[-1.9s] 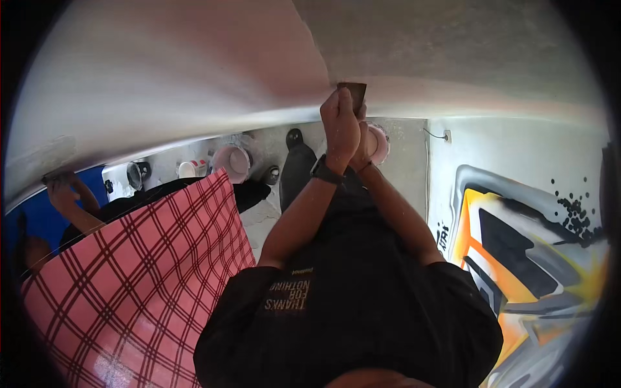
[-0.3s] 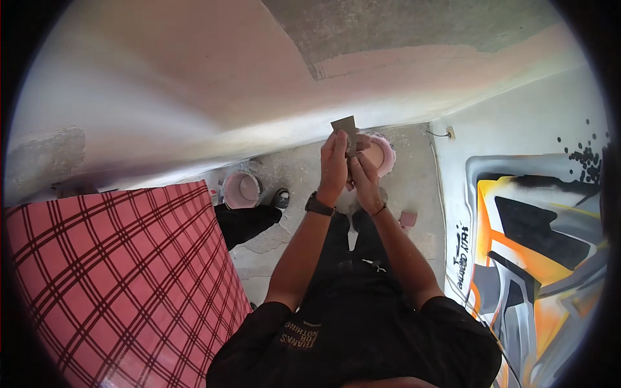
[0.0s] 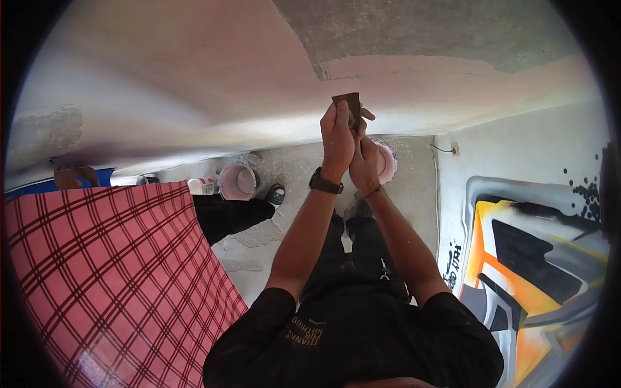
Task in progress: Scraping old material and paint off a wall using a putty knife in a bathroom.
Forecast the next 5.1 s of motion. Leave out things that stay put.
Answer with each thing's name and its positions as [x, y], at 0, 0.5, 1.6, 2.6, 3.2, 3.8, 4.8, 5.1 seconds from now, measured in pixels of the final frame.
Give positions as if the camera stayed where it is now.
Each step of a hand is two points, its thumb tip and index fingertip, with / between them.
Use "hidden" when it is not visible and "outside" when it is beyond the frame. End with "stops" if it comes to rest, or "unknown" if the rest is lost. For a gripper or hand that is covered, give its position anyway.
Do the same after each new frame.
metal putty knife with wooden handle: [351, 118] [348, 99] [336, 99] [325, 100] [332, 96] [330, 98] [336, 96] [339, 95]
left hand: [341, 100]/[358, 106] [339, 82]/[356, 93] [325, 84]/[340, 100] [310, 129]/[319, 118] [323, 146]/[334, 136] [316, 213]/[322, 216] [353, 136]/[348, 129] [356, 136]/[348, 128]
right hand: [353, 132]/[346, 138] [347, 107]/[342, 113] [336, 109]/[330, 116] [319, 99]/[308, 107] [324, 82]/[322, 104] [322, 85]/[318, 102] [325, 82]/[323, 102] [325, 83]/[324, 102]

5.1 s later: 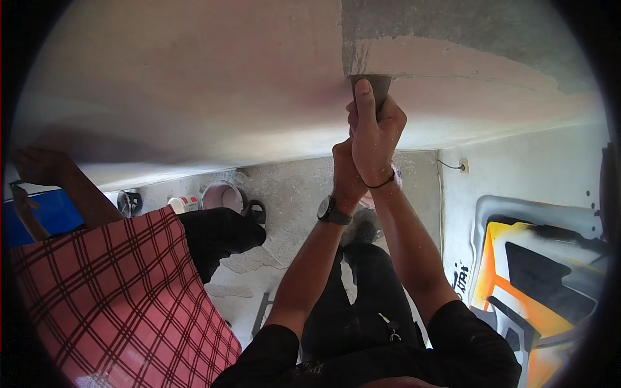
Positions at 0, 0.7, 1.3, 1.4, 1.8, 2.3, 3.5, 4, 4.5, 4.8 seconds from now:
metal putty knife with wooden handle: [370, 101] [362, 100] [356, 94] [349, 96] [317, 86] [291, 83] [332, 199] [335, 150] [369, 166] [347, 248]
left hand: [384, 157]/[373, 147] [379, 155]/[367, 142] [375, 151]/[363, 141] [369, 150]/[358, 141] [344, 145]/[334, 139] [326, 142]/[316, 136] [321, 169]/[337, 172] [289, 190]/[310, 189] [291, 208]/[305, 208] [354, 206]/[346, 188]
right hand: [362, 81]/[354, 109] [353, 81]/[345, 105] [341, 74]/[335, 98] [332, 73]/[328, 97] [292, 67]/[292, 92] [260, 65]/[265, 90] [334, 210]/[336, 218] [335, 166]/[332, 175] [374, 186]/[364, 188] [353, 251]/[347, 254]

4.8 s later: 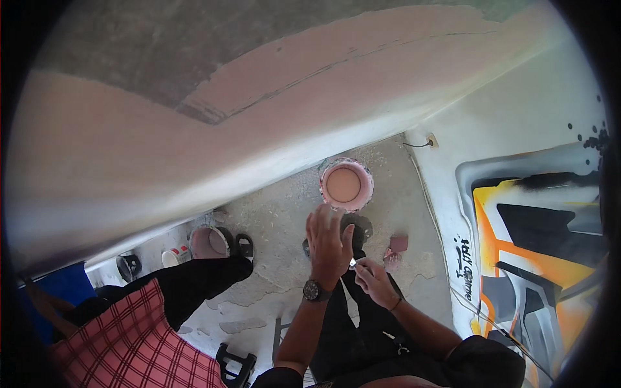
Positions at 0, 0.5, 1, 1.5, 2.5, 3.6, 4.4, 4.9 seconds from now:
metal putty knife with wooden handle: [353, 264] [379, 254] [448, 196] [473, 124] [461, 73] [462, 72] [455, 62] [454, 71]
left hand: [349, 225]/[337, 210] [346, 221]/[341, 236] [352, 224]/[353, 245] [476, 123]/[482, 142] [468, 83]/[464, 78] [468, 81]/[469, 82] [458, 74]/[461, 77] [456, 79]/[454, 76]
right hand: [359, 265]/[354, 269] [388, 252]/[384, 256] [461, 227]/[445, 215] [486, 150]/[471, 141] [466, 54]/[457, 68] [467, 54]/[458, 63] [465, 46]/[458, 56] [460, 53]/[457, 71]

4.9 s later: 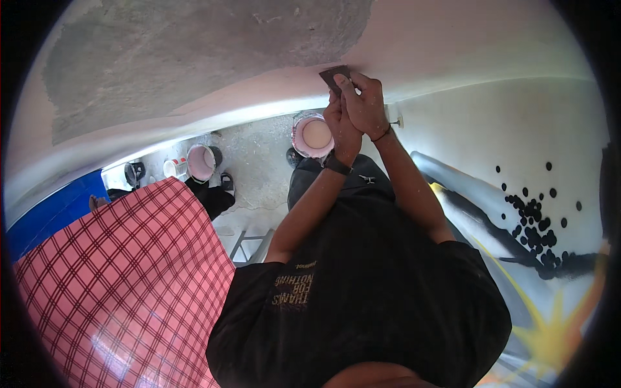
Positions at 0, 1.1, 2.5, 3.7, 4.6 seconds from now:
metal putty knife with wooden handle: [340, 87] [346, 88] [349, 91] [339, 85] [323, 85]
left hand: [345, 93]/[354, 87] [351, 94]/[358, 86] [353, 96]/[364, 93] [344, 89]/[354, 83] [328, 93]/[338, 84]
right hand: [337, 78]/[337, 89] [345, 79]/[345, 89] [348, 79]/[348, 87] [337, 74]/[340, 86] [320, 76]/[321, 85]

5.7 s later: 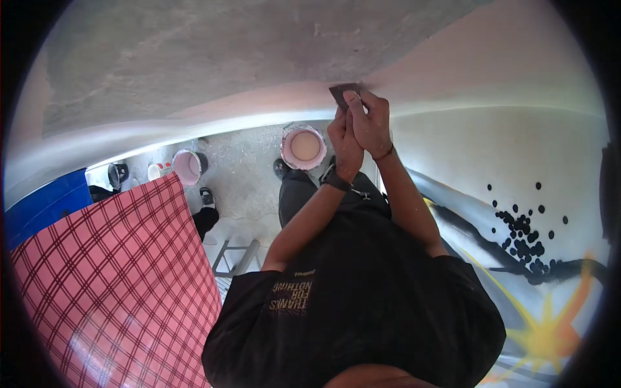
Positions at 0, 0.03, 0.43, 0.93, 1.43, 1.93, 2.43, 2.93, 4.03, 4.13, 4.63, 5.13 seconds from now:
metal putty knife with wooden handle: [347, 103] [348, 103] [358, 105] [356, 118] [381, 130] [421, 132] [430, 116] [423, 107] [367, 99] [363, 96] [327, 89] [316, 97]
left hand: [352, 110]/[357, 101] [354, 110]/[360, 102] [361, 111]/[366, 100] [353, 118]/[368, 122] [380, 127]/[395, 130] [410, 126]/[427, 130] [414, 141]/[423, 123] [404, 131]/[418, 107] [343, 87]/[368, 96] [338, 85]/[363, 96] [301, 81]/[324, 90] [282, 83]/[314, 94]
right hand: [350, 93]/[348, 103] [352, 92]/[350, 102] [360, 94]/[359, 104] [371, 127]/[368, 119] [416, 139]/[408, 137] [473, 146]/[452, 155] [474, 124]/[459, 134] [475, 126]/[457, 135] [439, 117]/[416, 135] [437, 114]/[414, 134] [407, 96]/[386, 125] [396, 103]/[375, 134]

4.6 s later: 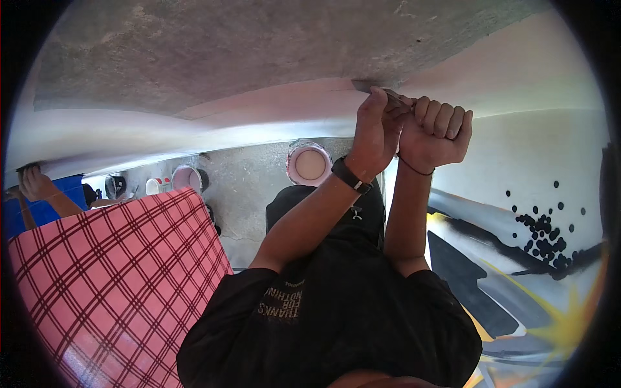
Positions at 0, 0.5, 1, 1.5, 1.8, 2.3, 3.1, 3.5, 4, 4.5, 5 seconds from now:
metal putty knife with wooden handle: [402, 99] [392, 105] [398, 107] [390, 105] [383, 102] [374, 102] [369, 109] [397, 110] [414, 114] [417, 116] [329, 109]
left hand: [376, 87]/[397, 100] [357, 86]/[391, 102] [364, 88]/[392, 102] [354, 86]/[382, 101] [348, 86]/[377, 101] [337, 87]/[369, 99] [334, 94]/[363, 105] [360, 92]/[388, 103] [378, 95]/[404, 109] [381, 97]/[406, 112] [297, 100]/[323, 102]
right hand: [471, 112]/[454, 137] [461, 117]/[445, 144] [468, 116]/[454, 144] [459, 111]/[445, 138] [458, 111]/[443, 140] [450, 105]/[435, 134] [443, 116]/[426, 143] [462, 117]/[447, 142] [471, 127]/[458, 149] [475, 136]/[459, 157] [400, 107]/[386, 131]

